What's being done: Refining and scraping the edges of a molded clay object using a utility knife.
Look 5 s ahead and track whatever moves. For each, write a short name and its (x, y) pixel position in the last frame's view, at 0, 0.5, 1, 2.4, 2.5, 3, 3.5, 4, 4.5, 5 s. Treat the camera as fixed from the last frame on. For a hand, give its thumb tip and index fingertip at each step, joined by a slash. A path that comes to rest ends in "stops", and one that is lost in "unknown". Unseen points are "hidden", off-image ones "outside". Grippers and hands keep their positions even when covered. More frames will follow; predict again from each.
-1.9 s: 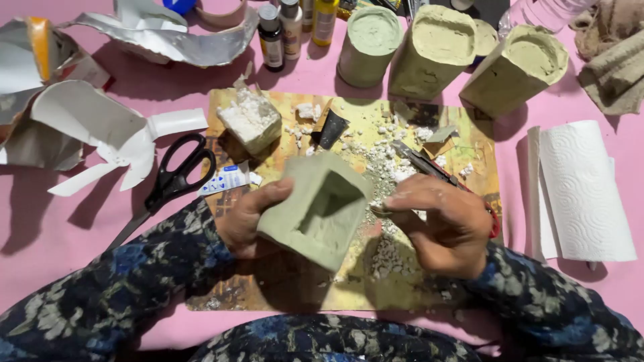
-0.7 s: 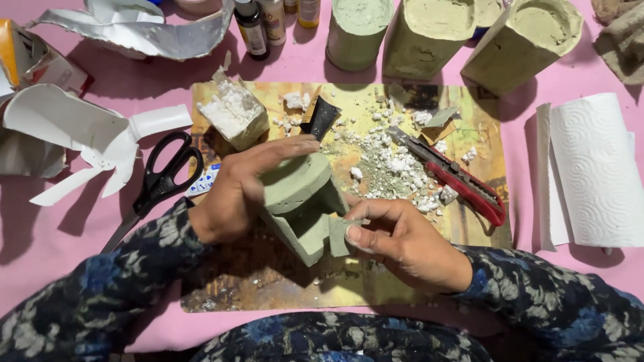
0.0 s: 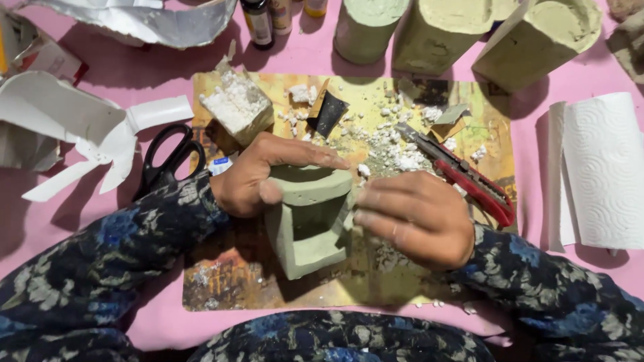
green molded clay holder with side opening: (309, 218) (312, 218) (317, 222) (316, 224) (316, 223) (317, 224) (319, 226) (317, 219) stops
small gray-green sandpaper piece: (355, 204) (352, 208) (361, 194) hidden hidden hidden hidden (371, 190) (364, 208) (367, 193)
left hand: (264, 197)/(333, 163) (276, 175)/(335, 161) (294, 181)/(338, 166) (309, 179)/(342, 167) (308, 174)/(341, 164) (311, 179)/(340, 167) (316, 183)/(345, 167) (301, 162)/(336, 160) (305, 160)/(341, 160) (319, 156)/(342, 159)
right hand: (369, 228)/(358, 210) (365, 230)/(344, 218) (362, 215)/(353, 206) (371, 235)/(356, 228) (377, 224)/(360, 218) (373, 216)/(360, 207) (373, 216)/(360, 209) (371, 205)/(362, 197) (363, 223)/(355, 218) (365, 216)/(359, 205)

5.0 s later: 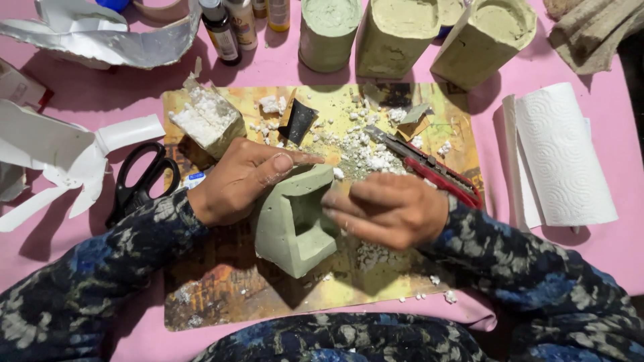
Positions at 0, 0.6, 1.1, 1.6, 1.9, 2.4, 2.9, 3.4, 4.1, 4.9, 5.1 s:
green molded clay holder with side opening: (296, 219) (294, 224) (295, 226) (297, 225) (293, 218) (285, 231) (279, 221) (289, 190) (316, 195) (315, 194) (313, 200)
small gray-green sandpaper piece: (340, 192) hidden hidden (345, 185) (354, 183) (372, 179) (408, 191) (326, 220) hidden hidden hidden
left hand: (290, 159)/(315, 162) (295, 171)/(320, 168) (296, 174)/(321, 168) (294, 164)/(323, 169) (285, 150)/(318, 168) (243, 238)/(325, 182) (277, 218)/(307, 171) (300, 216)/(297, 142) (329, 228)/(333, 153) (327, 227)/(332, 150) (292, 264)/(337, 165)
right hand: (341, 215)/(334, 204) (347, 229)/(338, 230) (356, 223)/(334, 226) (356, 209)/(343, 191) (349, 240)/(330, 233) (400, 181)/(386, 180) (411, 192)/(409, 182) (351, 238)/(335, 220) (327, 237)/(328, 230) (353, 250)/(336, 230) (345, 243)/(336, 229)

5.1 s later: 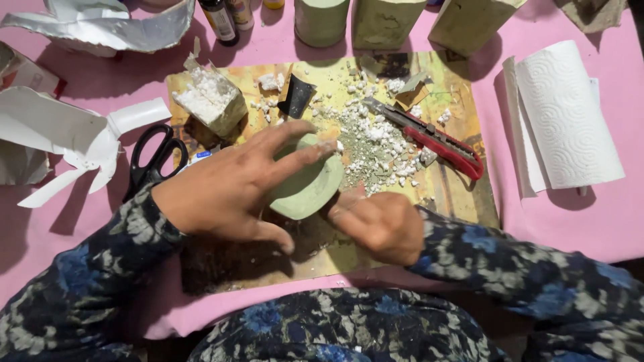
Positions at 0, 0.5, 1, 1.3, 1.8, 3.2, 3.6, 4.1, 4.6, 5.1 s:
green molded clay holder with side opening: (307, 181) (306, 182) (305, 182) (306, 179) (302, 172) (297, 174) (297, 176) (297, 176) (279, 160) (276, 156)
small gray-green sandpaper piece: hidden hidden hidden hidden (359, 203) hidden hidden hidden (356, 185) (330, 185)
left hand: (289, 248)/(330, 143) (276, 217)/(333, 141) (278, 219)/(335, 140) (281, 202)/(327, 136) (296, 207)/(289, 197) (301, 224)/(293, 129) (300, 225)/(291, 129) (302, 225)/(292, 129) (274, 197)/(272, 112) (262, 180)/(270, 111)
right hand: (344, 224)/(335, 210) (331, 217)/(321, 203) (319, 212)/(314, 202) (325, 215)/(322, 204) (394, 219)/(360, 207) (329, 210)/(327, 200) (324, 211)/(320, 201) (328, 220)/(322, 209) (379, 192)/(371, 193) (356, 190)/(345, 185)

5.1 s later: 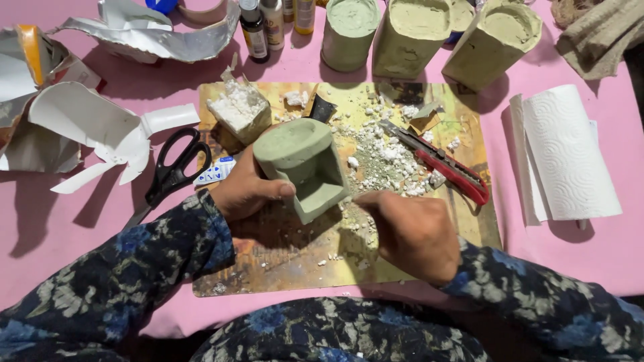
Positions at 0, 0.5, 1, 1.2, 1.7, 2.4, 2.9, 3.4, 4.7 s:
small gray-green sandpaper piece: (349, 200) (330, 198) (318, 218) (324, 216) (338, 200) (322, 213) (342, 193) (330, 211) (336, 210)
left hand: (289, 189)/(299, 129) (290, 184)/(297, 128) (290, 185)/(296, 131) (290, 181)/(299, 129) (287, 176)/(295, 129) (284, 176)/(294, 142) (284, 176)/(290, 140) (285, 178)/(292, 140) (303, 207)/(295, 135)
right hand: (373, 207)/(363, 201) (336, 217)/(340, 200) (340, 222)/(335, 222) (333, 217)/(334, 212) (353, 210)/(350, 199) (335, 222)/(332, 216) (354, 198)/(350, 190) (339, 217)/(340, 210) (348, 215)/(346, 206)

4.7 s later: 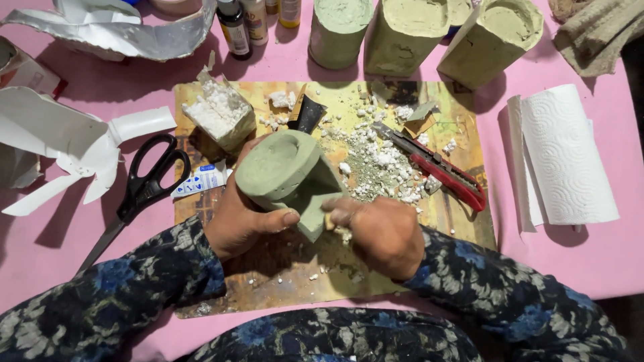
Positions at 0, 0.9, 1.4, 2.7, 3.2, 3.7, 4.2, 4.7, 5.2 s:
green molded clay holder with side opening: (291, 182) (295, 184) (290, 180) (290, 175) (289, 176) (288, 175) (285, 171) (281, 166) (277, 161)
small gray-green sandpaper piece: (329, 218) (323, 235) (359, 205) (353, 198) (340, 198) (326, 210) (336, 191) (338, 178) (329, 186)
left hand: (294, 218)/(283, 138) (296, 223)/(286, 137) (282, 201)/(278, 139) (281, 196)/(277, 138) (284, 198)/(279, 137) (280, 195)/(279, 136) (278, 188)/(277, 138) (266, 176)/(274, 141) (262, 169)/(275, 148)
right hand: (341, 222)/(340, 214) (339, 238)/(334, 231) (365, 185)/(380, 189) (366, 195)/(355, 181) (347, 208)/(339, 186) (325, 226)/(324, 202) (334, 211)/(338, 180) (338, 201)/(338, 169) (320, 205)/(328, 175)

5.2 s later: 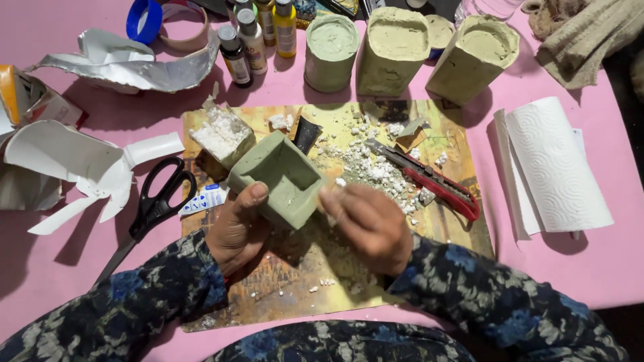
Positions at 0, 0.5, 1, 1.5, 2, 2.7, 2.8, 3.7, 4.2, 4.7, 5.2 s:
small gray-green sandpaper piece: (325, 200) (321, 208) (306, 221) (321, 214) (322, 201) (315, 217) (322, 204) (313, 235) (352, 205) (388, 178) (388, 178)
red and black utility knife: (427, 178) (427, 178) (427, 178) (427, 178) (427, 178) (427, 178) (427, 178) (427, 178) (427, 178) (416, 168) (400, 162)
left hand: (262, 186)/(276, 166) (260, 186)/(274, 161) (267, 189)/(278, 164) (268, 193)/(278, 163) (271, 193)/(280, 161) (267, 191)/(278, 164) (268, 190)/(282, 166) (275, 190)/(270, 152) (293, 215)/(249, 138) (267, 216)/(251, 132) (285, 230)/(259, 138)
right hand: (318, 219)/(323, 191) (311, 228)/(316, 201) (306, 231)/(305, 213) (324, 225)/(316, 203) (324, 217)/(317, 199) (322, 226)/(316, 204) (320, 220)/(318, 203) (320, 229)/(314, 242) (373, 184)/(385, 178) (410, 189)/(432, 170) (405, 191)/(420, 161)

